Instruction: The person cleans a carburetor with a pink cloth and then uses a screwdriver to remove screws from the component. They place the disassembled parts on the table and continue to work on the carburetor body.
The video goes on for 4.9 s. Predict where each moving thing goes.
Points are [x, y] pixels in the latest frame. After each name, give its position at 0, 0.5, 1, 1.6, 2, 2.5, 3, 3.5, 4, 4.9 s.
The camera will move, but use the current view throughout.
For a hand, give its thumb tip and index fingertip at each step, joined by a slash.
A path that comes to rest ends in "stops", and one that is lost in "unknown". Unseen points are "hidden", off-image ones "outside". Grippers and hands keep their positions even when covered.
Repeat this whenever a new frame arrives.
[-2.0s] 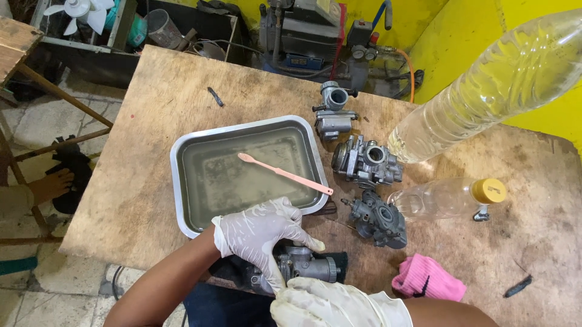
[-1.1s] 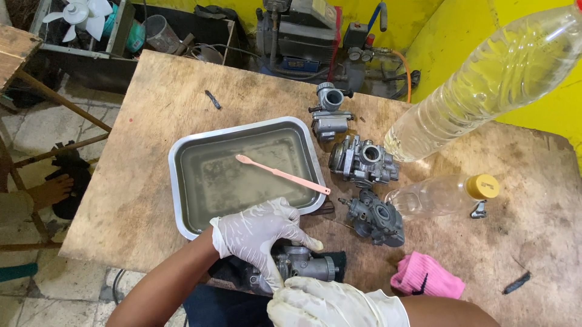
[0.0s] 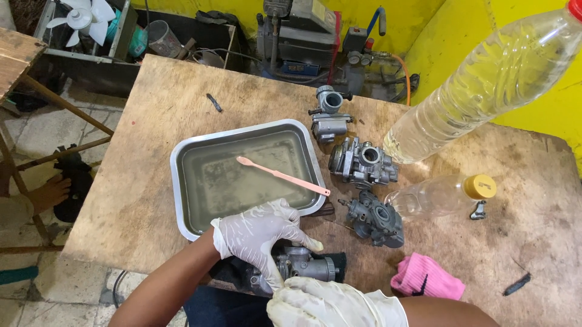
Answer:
purple-handled screwdriver: hidden [294, 326] [305, 274] [305, 277] [304, 289] [309, 304] outside [307, 320] [308, 317] outside
left hand: [279, 291]/[318, 251] [280, 292]/[318, 252] [277, 301]/[305, 256] [281, 296]/[299, 257] [284, 287]/[299, 270] [286, 286]/[300, 269] [285, 287]/[295, 272] [286, 285]/[298, 271] [287, 275]/[295, 267] [284, 276]/[298, 267]
right hand: [286, 323]/[271, 308] [295, 325]/[279, 297] [306, 280]/[315, 253] [310, 282]/[322, 235] [307, 282]/[311, 248] [315, 289]/[313, 253] [318, 316]/[309, 268] [307, 308]/[304, 269] [315, 294]/[308, 266] [320, 313]/[313, 263]

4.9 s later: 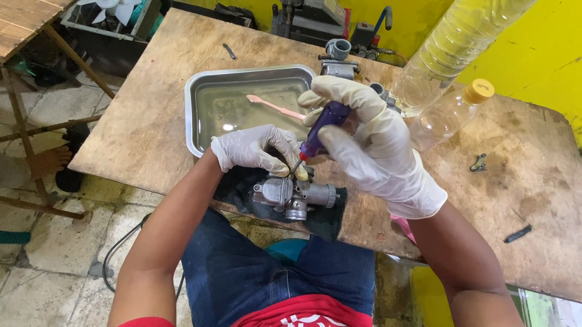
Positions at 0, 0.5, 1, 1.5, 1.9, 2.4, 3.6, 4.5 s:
purple-handled screwdriver: [317, 136] [323, 157] [317, 175] [334, 175] stops
brown-handled screwdriver: hidden hidden hidden [315, 153] [315, 153] [315, 153] [324, 155] [345, 151]
small gray carburetor with round cap: [337, 63] [337, 63] [337, 63] [337, 63] [337, 63] [340, 64] [339, 65] [327, 34]
left hand: [287, 176]/[301, 174] [289, 178]/[302, 174] [289, 178]/[301, 171] [297, 124]/[310, 111] [316, 75]/[314, 34] [340, 88]/[337, 22] [338, 93]/[348, 45] [336, 72]/[325, 6]
right hand: [326, 133]/[323, 86] [328, 159]/[311, 139] [326, 166]/[325, 160] [329, 164]/[330, 158] [335, 154]/[328, 150] [335, 158]/[332, 161] [335, 169]/[335, 158] [360, 162]/[348, 140]

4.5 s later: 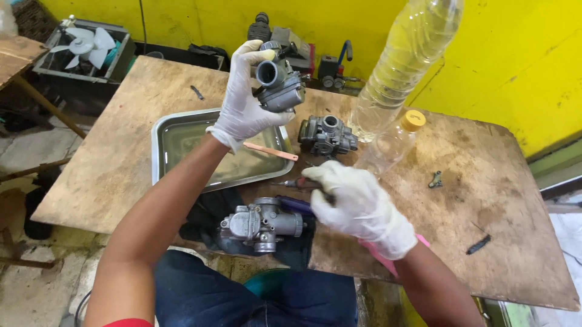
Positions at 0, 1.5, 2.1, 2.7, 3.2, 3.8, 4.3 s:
brown-handled screwdriver: [302, 183] [323, 155] [305, 158] [309, 161] stops
small gray carburetor with round cap: [277, 80] [223, 145] [212, 150] [221, 158] [216, 160] [218, 160] [220, 162]
left hand: [289, 112]/[270, 58] [246, 166]/[212, 140] [237, 169]/[199, 146] [240, 176]/[208, 155] [240, 175]/[205, 155] [243, 176]/[206, 158] [245, 181]/[209, 163]
right hand: [317, 193]/[305, 172] [338, 163]/[334, 146] [330, 158]/[322, 138] [316, 169]/[326, 142] [311, 175]/[319, 153] [322, 166]/[321, 157] [328, 176]/[326, 155]

